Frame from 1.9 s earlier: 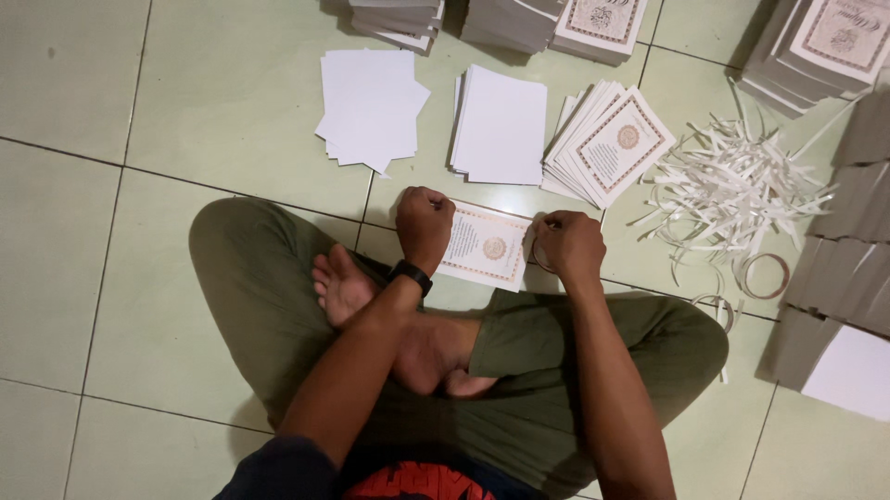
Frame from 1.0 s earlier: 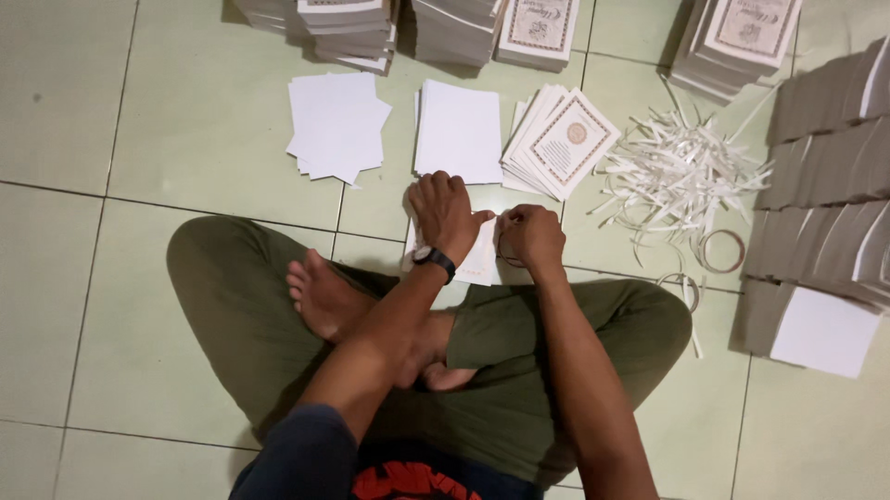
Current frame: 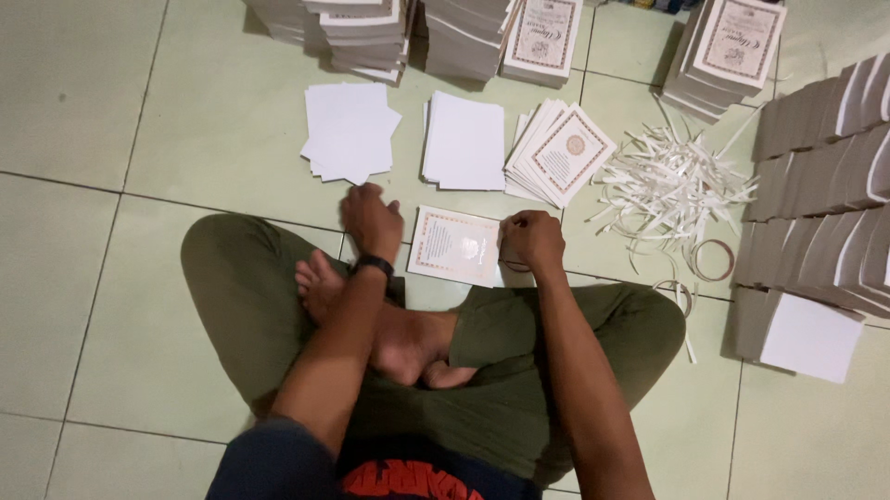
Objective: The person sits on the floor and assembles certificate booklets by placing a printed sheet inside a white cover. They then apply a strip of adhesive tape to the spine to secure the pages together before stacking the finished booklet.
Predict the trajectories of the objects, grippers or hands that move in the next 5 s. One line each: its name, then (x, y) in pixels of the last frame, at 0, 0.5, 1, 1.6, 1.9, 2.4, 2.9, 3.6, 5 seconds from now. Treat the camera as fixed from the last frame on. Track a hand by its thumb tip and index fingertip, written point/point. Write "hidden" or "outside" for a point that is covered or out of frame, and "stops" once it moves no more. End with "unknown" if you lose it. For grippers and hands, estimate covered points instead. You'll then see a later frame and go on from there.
thin roll of double-sided tape: (516, 250) (521, 250) (518, 251) (518, 252) (492, 280) (475, 313) (489, 330) (491, 323) (530, 302)
left hand: (394, 206)/(380, 195) (493, 257)/(498, 226) (495, 255)/(498, 224) (491, 260)/(493, 232) (470, 263)/(481, 245) (452, 294)/(469, 276) (474, 307)/(494, 294) (489, 308)/(496, 293) (470, 315)/(475, 313)
right hand: (511, 225)/(512, 224) (511, 222)/(511, 222) (506, 223)/(512, 221) (524, 219)/(526, 213) (532, 252)/(523, 244) (515, 298)/(505, 293) (526, 328)/(536, 269) (490, 342)/(525, 289) (539, 321)/(567, 284)

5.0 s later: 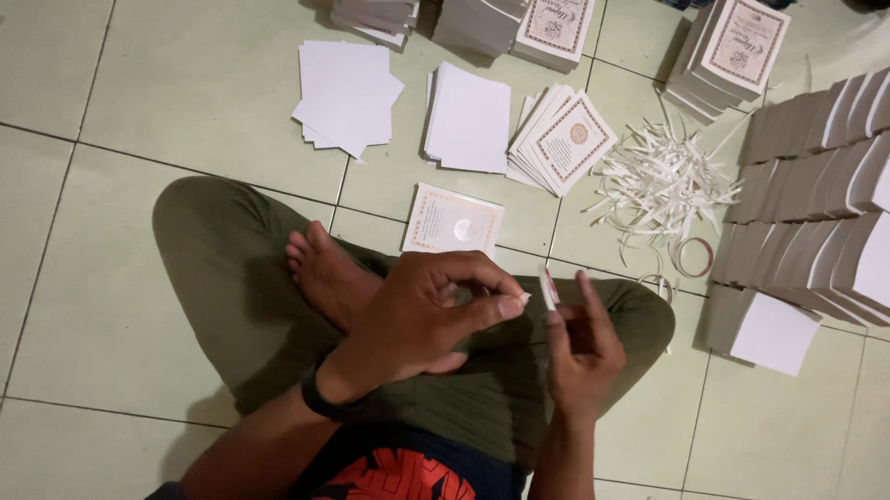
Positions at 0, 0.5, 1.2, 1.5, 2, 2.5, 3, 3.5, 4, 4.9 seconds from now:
thin roll of double-sided tape: (551, 292) (761, 327) (637, 224) stops
left hand: (517, 305)/(519, 303) (419, 228)/(401, 219) (372, 211)/(368, 208) (351, 191)/(363, 187) (270, 145)/(271, 149) (370, 191)/(370, 157) (435, 188)/(422, 186) (410, 184)/(415, 189) (386, 170)/(391, 167) (430, 199)/(431, 191)
right hand: (556, 311)/(587, 276) (791, 347)/(803, 327) (682, 251)/(700, 246) (652, 249)/(668, 242) (641, 251)/(654, 246) (546, 231)/(555, 210) (485, 206)/(495, 203) (447, 257)/(468, 204) (482, 234)/(486, 231) (441, 192)/(442, 189)

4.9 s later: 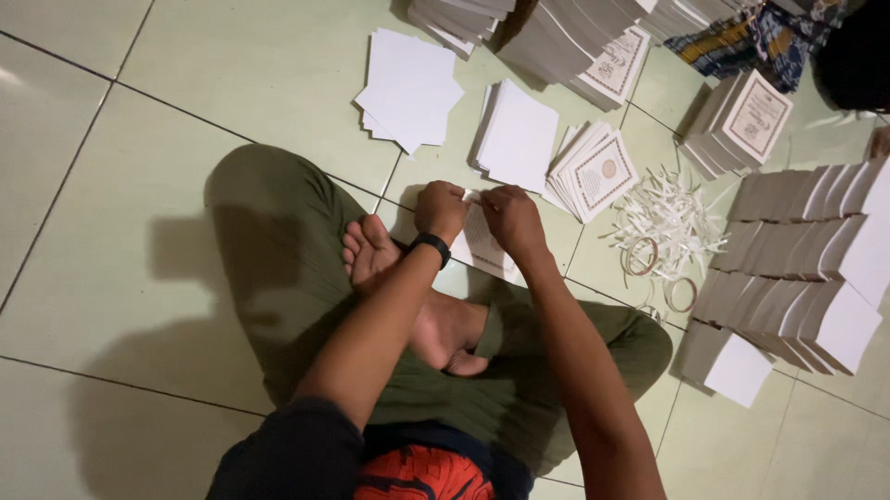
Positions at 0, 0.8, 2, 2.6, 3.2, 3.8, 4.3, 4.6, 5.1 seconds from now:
folded white sheet with ornate gold print inside: (517, 135) (517, 135) (517, 135) (530, 138) (556, 218) (558, 219) (561, 228) (566, 293) (500, 286)
left hand: (465, 204)/(466, 195) (457, 196)/(467, 199) (507, 189)/(517, 181) (508, 157)/(523, 139) (519, 206)/(527, 194) (496, 208)/(491, 184) (506, 219)/(500, 189) (463, 223)/(518, 244) (477, 267)/(468, 217)
right hand: (483, 200)/(482, 197) (472, 191)/(475, 196) (684, 257)/(683, 255) (686, 243)/(683, 243) (584, 250)/(600, 240) (593, 308)/(626, 286) (595, 313)/(623, 292) (574, 317)/(597, 309) (548, 302)/(555, 283)

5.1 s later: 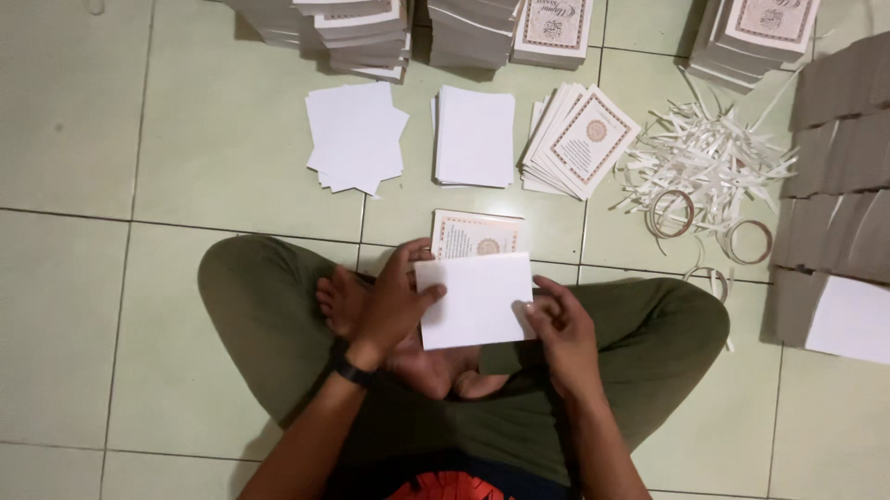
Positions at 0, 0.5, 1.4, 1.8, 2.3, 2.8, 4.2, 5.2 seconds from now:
folded white sheet with ornate gold print inside: (476, 300) (500, 193) (478, 251) stops
left hand: (441, 290)/(424, 241) (445, 172)/(436, 144) (442, 232)/(432, 219) stops
right hand: (529, 305)/(540, 280) (553, 200)/(567, 179) (521, 251)/(529, 237) stops

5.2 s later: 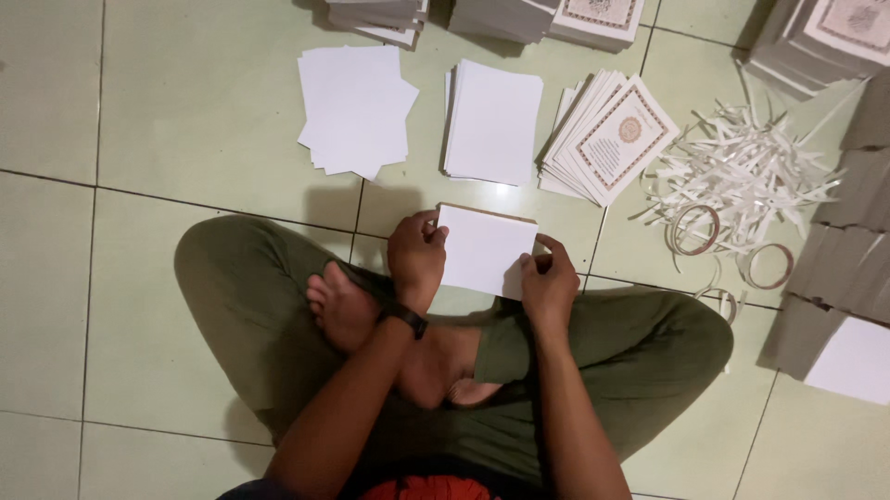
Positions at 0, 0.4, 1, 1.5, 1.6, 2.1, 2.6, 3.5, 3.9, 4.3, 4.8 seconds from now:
booklet with bordered round-emblem page: (484, 250) (484, 250) (484, 250) (484, 250) (484, 250) (508, 286) (584, 388) outside (889, 373) outside (889, 370)
folded white sheet with ornate gold print inside: (484, 251) (483, 248) (485, 245) (487, 247) (488, 245) (509, 269) (569, 380) outside (888, 371) outside outside
left hand: (443, 227)/(438, 215) (442, 230)/(436, 217) (468, 211)/(438, 213) (454, 209)/(443, 219) (443, 208)/(439, 215) (493, 260)/(481, 220) (549, 368)/(540, 338) (603, 403)/(567, 408) (605, 405)/(573, 408) (609, 407)/(576, 410) (613, 408)/(581, 412)
right hand: (529, 257)/(540, 239) (529, 255)/(539, 244) (481, 219)/(537, 234) (534, 220)/(537, 231) (548, 227)/(541, 233) (544, 287)/(577, 257) (643, 455)/(663, 352) (866, 393)/(874, 429) (865, 383)/(863, 414) (869, 381)/(865, 406) (849, 357)/outside

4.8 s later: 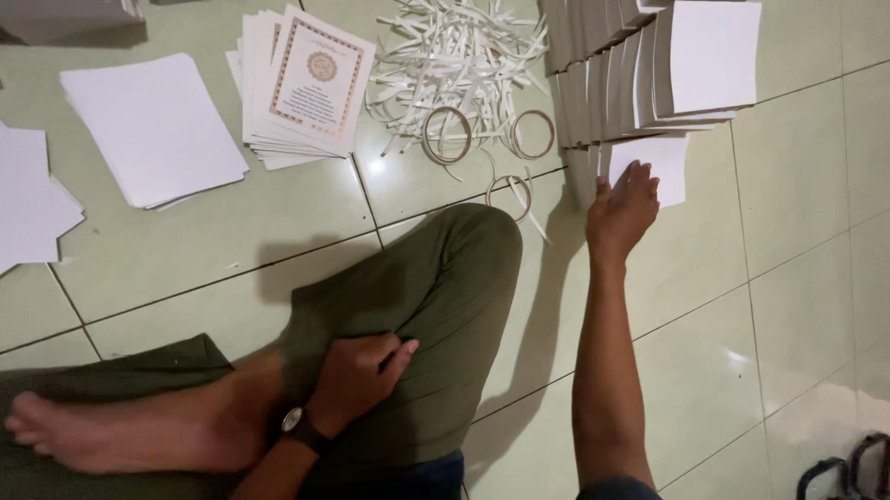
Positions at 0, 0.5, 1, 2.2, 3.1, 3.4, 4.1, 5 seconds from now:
booklet with calligraphy title page: outside outside outside outside (207, 194) (217, 327) outside outside
left hand: (414, 347)/(386, 368) (409, 348)/(386, 370) (409, 349)/(379, 372) (260, 266)/(254, 298) (245, 274)/(247, 283) (315, 418)/(193, 342) (211, 494)/(229, 425) (255, 492)/(216, 415)
right hand: (607, 180)/(637, 165) (590, 183)/(640, 162) (581, 190)/(635, 163) outside (277, 216)/(304, 204) (289, 346)/(308, 330) (221, 444)/(209, 427) outside

